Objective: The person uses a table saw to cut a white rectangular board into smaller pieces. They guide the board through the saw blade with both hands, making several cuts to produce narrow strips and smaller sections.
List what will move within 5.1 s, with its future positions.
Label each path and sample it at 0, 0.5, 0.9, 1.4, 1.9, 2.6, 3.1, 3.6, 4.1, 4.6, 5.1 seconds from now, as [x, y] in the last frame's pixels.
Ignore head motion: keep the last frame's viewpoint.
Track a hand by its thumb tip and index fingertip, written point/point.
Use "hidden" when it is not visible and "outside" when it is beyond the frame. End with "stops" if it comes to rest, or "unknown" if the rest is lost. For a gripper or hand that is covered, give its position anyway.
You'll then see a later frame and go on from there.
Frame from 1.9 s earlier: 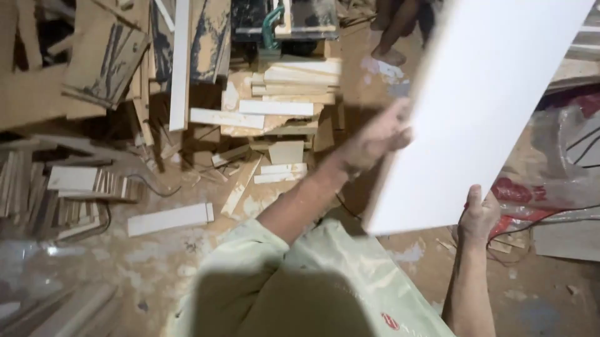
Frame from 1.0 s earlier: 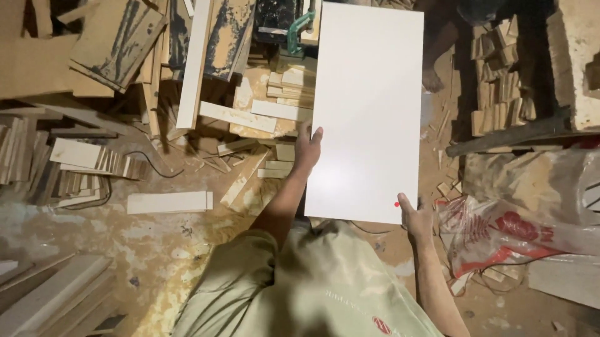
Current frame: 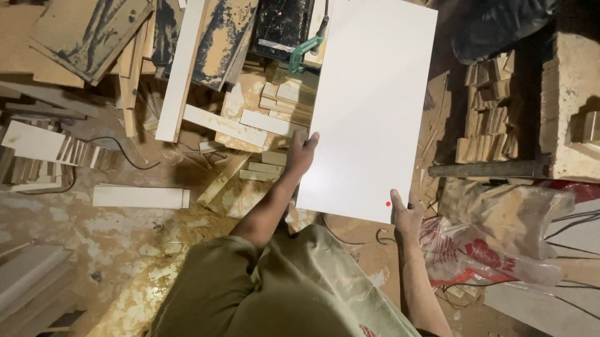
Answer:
white rectangular board: [367, 107] [369, 85] [369, 70] [369, 58] [377, 32] [385, 13] [388, 10] outside outside outside outside
left hand: [318, 134]/[309, 133] [316, 143]/[308, 149] [318, 124]/[310, 132] [321, 104]/[314, 115] [324, 78]/[310, 89] [271, 49]/[282, 61] [287, 4]/outside outside outside stops
right hand: [393, 187]/[400, 185] [395, 165]/[413, 156] [396, 149]/[413, 140] [396, 129]/[409, 125] [402, 105]/[406, 117] [412, 74]/[410, 92] [418, 56]/[417, 75] [420, 35]/[420, 55] [425, 17]/[426, 32] [427, 11]/[429, 29] outside/[437, 15]

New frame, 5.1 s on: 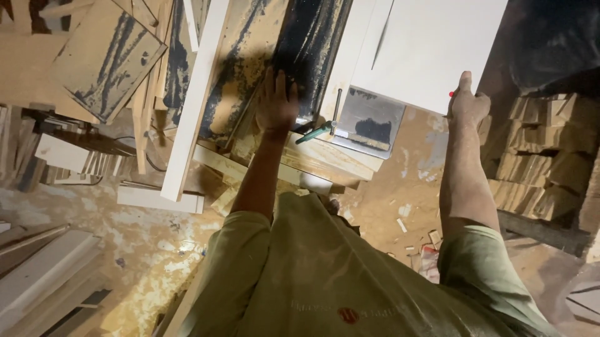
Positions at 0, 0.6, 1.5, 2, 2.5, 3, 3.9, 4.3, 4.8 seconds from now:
white rectangular board: [429, 37] [444, 20] [393, 206] [353, 277] [359, 247] [367, 217] [376, 177] [381, 161] [389, 141]
left hand: [295, 83]/[282, 70] [296, 83]/[283, 73] [311, 226]/[307, 218] [295, 324]/[289, 298] [301, 296]/[296, 276] [309, 274]/[302, 253] [319, 228]/[313, 210] [325, 208]/[319, 191] [332, 186]/[322, 171]
right hand: [471, 75]/[478, 96] [475, 53]/[483, 76] [396, 287]/[403, 285] outside [373, 322]/[380, 309] [380, 292]/[388, 284] [393, 251]/[394, 250] [397, 231]/[399, 229] [404, 214]/[404, 213]

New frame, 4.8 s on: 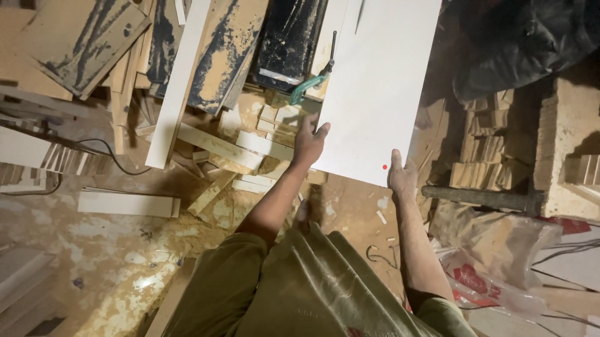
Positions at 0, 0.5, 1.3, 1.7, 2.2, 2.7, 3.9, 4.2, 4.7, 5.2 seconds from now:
white rectangular board: [379, 77] [381, 60] [386, 40] [390, 31] [391, 19] [393, 9] [397, 2] outside outside [386, 132]
left hand: [329, 122]/[317, 115] [330, 117]/[318, 122] [298, 106]/[297, 108] [281, 56]/[270, 44] [283, 47]/[268, 37] [284, 46]/[269, 35] [283, 42]/[269, 36] [283, 45]/[269, 37] [284, 52]/[268, 39] [305, 170]/[302, 169]
right hand: [396, 149]/[395, 155] [399, 129]/[401, 136] [404, 103]/[404, 112] [411, 84]/[411, 100] [411, 71]/[411, 90] [414, 56]/[415, 75] [422, 26]/[428, 47] [423, 19]/[430, 41] [422, 41]/[427, 57] [392, 207]/[395, 208]

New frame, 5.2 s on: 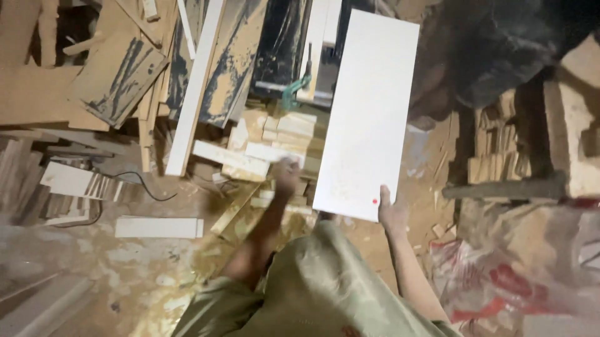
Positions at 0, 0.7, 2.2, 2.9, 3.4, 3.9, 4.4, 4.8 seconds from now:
white rectangular board: [368, 114] [337, 176] [342, 110] [343, 94] [346, 83] [345, 69] [347, 62] [348, 60]
left hand: [299, 161]/[296, 161] [297, 232]/[291, 218] [303, 162]/[298, 154] [307, 145]/[303, 139] [311, 129]/[305, 123] [314, 114]/[307, 110] [313, 103]/[304, 101] [314, 101]/[302, 101]
right hand: [384, 185]/[391, 189] [357, 254]/[361, 248] [364, 183]/[364, 192] [360, 162]/[365, 171] [368, 149]/[371, 159] [362, 131]/[366, 142] [371, 124]/[373, 134] [369, 122]/[373, 132]

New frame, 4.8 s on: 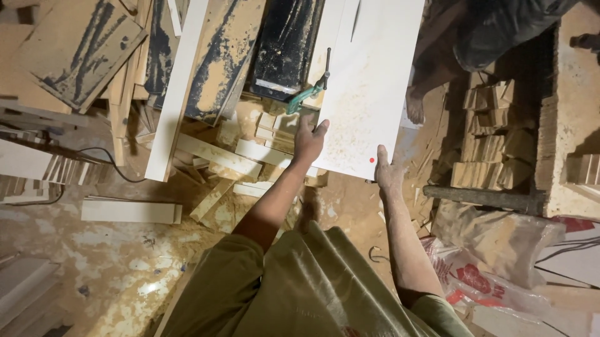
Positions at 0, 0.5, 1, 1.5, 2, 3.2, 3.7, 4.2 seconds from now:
white rectangular board: [369, 74] [373, 61] [375, 47] [377, 39] [379, 29] [383, 20] [384, 5] outside
left hand: [329, 120]/[313, 114] [326, 123]/[320, 134] [330, 111]/[324, 124] [328, 103]/[324, 115] [315, 120]/[307, 127] [276, 54]/[257, 46] stops
right hand: [382, 144]/[382, 152] [386, 132]/[390, 141] [388, 115]/[393, 121] [389, 102]/[394, 110] [390, 89]/[394, 97] [401, 59]/[399, 77] [405, 41]/[401, 63] [405, 31]/[404, 51]

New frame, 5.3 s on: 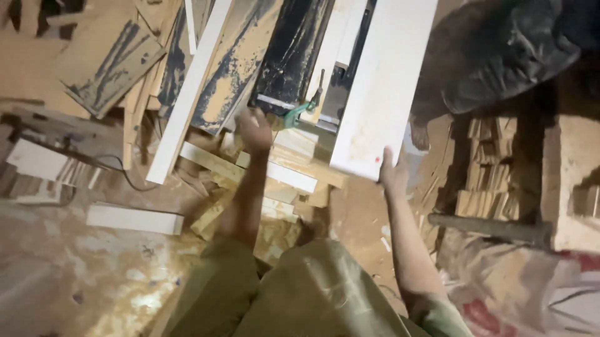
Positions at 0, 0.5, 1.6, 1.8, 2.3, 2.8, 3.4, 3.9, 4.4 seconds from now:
white rectangular board: [388, 75] [336, 219] [328, 189] [330, 180] [336, 161] [340, 143] [341, 128] [348, 110] [351, 94]
left hand: [257, 107]/[244, 107] [295, 267]/[287, 248] [290, 239]/[286, 224] [292, 231]/[288, 216] [298, 209]/[293, 197] [302, 193]/[298, 180] [306, 174]/[301, 161] [313, 155]/[307, 145] [315, 150]/[309, 140]
right hand: [390, 139]/[397, 143] [327, 306]/[342, 292] [328, 266]/[340, 259] [331, 256]/[341, 252] [335, 236]/[341, 235] [341, 219]/[348, 221] [344, 197]/[354, 195] [348, 178]/[364, 174] [353, 169]/[369, 167]

